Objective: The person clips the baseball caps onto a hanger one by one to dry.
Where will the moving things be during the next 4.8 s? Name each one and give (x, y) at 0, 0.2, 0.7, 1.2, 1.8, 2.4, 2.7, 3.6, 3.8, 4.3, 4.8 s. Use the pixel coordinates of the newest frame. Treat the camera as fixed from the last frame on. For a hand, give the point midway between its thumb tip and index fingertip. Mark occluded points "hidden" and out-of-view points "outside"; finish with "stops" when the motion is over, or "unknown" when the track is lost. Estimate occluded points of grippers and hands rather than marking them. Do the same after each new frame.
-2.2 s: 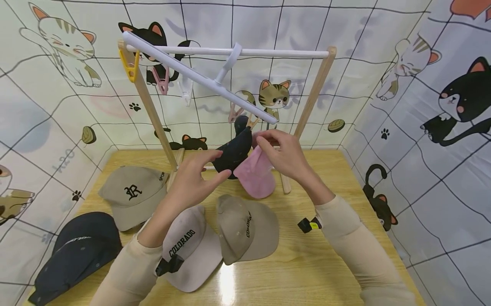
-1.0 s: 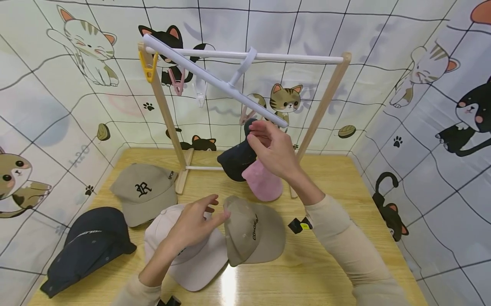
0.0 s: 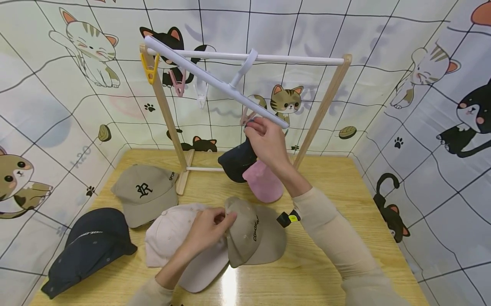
khaki cap with script lettering: (255, 233) (254, 233) (248, 230) (238, 227) (235, 225) (226, 210) (221, 193) (234, 174) (237, 175) stops
white hanger with colored clips: (222, 86) (222, 86) (222, 86) (224, 86) (224, 86) (227, 88) (229, 90) (234, 95) (234, 95) stops
left hand: (236, 221) (235, 220) (238, 215) (235, 209) (233, 205) (221, 195) (216, 182) (238, 151) (242, 149) (248, 143) (250, 144)
right hand: (251, 122) (249, 121) (243, 117) (245, 112) (247, 108) (249, 109) (251, 110) (255, 117) stops

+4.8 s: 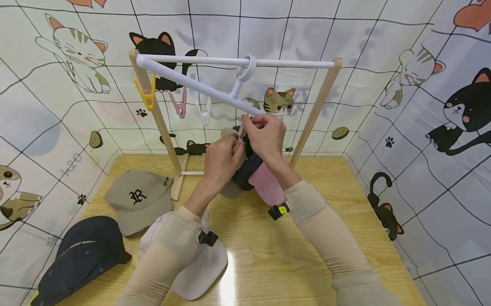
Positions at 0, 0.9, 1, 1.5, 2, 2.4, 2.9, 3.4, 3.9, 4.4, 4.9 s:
khaki cap with script lettering: (232, 182) (235, 182) (235, 182) (231, 182) (232, 180) (233, 180) (234, 161) (237, 139) (226, 153) stops
left hand: (243, 147) (246, 145) (246, 145) (246, 142) (245, 139) (246, 139) (245, 137) (243, 140) (226, 154) (195, 177) (179, 201)
right hand: (249, 120) (250, 119) (250, 119) (249, 119) (249, 119) (248, 119) (251, 123) (257, 131) (255, 143) (243, 153) (233, 150)

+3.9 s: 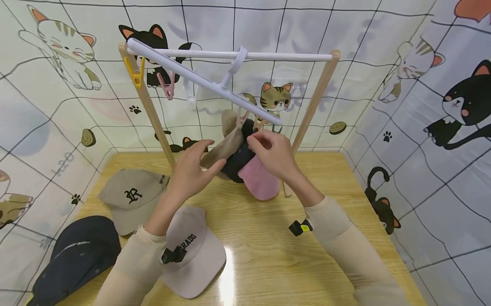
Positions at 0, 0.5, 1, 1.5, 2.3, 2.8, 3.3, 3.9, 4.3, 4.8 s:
white COLORADO cap: (189, 252) (189, 252) (189, 252) (180, 252) (182, 256) (185, 249) (194, 233) (191, 213) (192, 200) (186, 184)
left hand: (222, 151) (191, 175) (175, 200) (168, 215) (169, 222) (177, 214) (183, 206) (182, 187) (178, 173) (176, 157)
right hand: (251, 140) (239, 150) (229, 147) (222, 142) (211, 129) (208, 126) (208, 120) (207, 111) (201, 107) (191, 102)

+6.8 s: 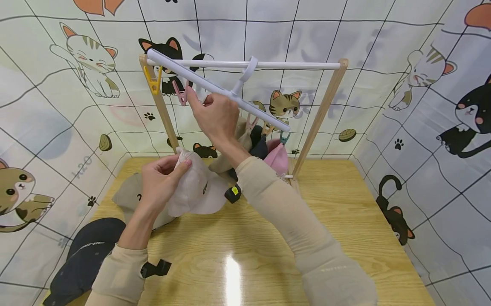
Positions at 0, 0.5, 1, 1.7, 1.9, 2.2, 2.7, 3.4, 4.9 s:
white COLORADO cap: (197, 186) (196, 184) (199, 182) (214, 173) (219, 173) (224, 171) (232, 171) (234, 170) (236, 170)
white hanger with colored clips: (225, 94) (226, 97) (229, 101) (233, 103) (234, 104) (239, 104) (250, 102) stops
left hand: (192, 159) (193, 158) (199, 155) (214, 145) (220, 144) (226, 143) (238, 143) (239, 142) (236, 137)
right hand: (197, 102) (202, 105) (208, 112) (216, 122) (220, 122) (226, 122) (238, 122) stops

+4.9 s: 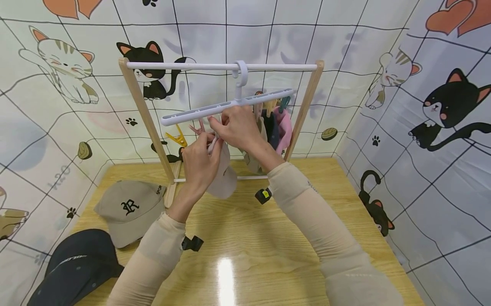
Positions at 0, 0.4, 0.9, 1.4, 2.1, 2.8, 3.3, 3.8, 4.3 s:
white COLORADO cap: (222, 172) (224, 169) (217, 165) (212, 164) (212, 161) (204, 167) stops
white hanger with colored clips: (232, 105) (230, 105) (225, 104) (220, 103) stops
left hand: (221, 139) (222, 139) (218, 138) (216, 140) (206, 154) (172, 169) (144, 174) (127, 170) (122, 163)
right hand: (221, 125) (220, 125) (215, 124) (217, 125) (221, 129) (209, 139) (200, 141) (195, 133) (189, 124)

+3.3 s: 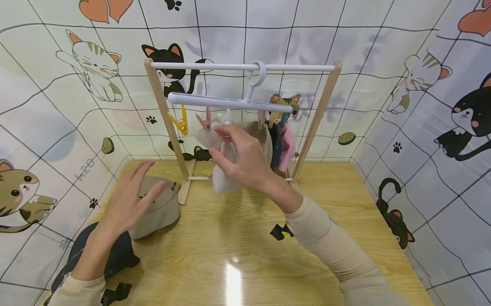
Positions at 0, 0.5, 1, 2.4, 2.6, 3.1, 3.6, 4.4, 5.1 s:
khaki cap with letter R: (153, 209) (153, 209) (153, 209) (150, 204) (150, 204) (153, 208) (162, 209) (182, 197) (204, 184)
left hand: (162, 171) (147, 166) (142, 159) (144, 174) (143, 173) (143, 176) (156, 181) (174, 181) (199, 167)
right hand: (216, 140) (212, 133) (206, 123) (203, 122) (204, 120) (205, 119) (205, 119) (210, 126) (211, 129)

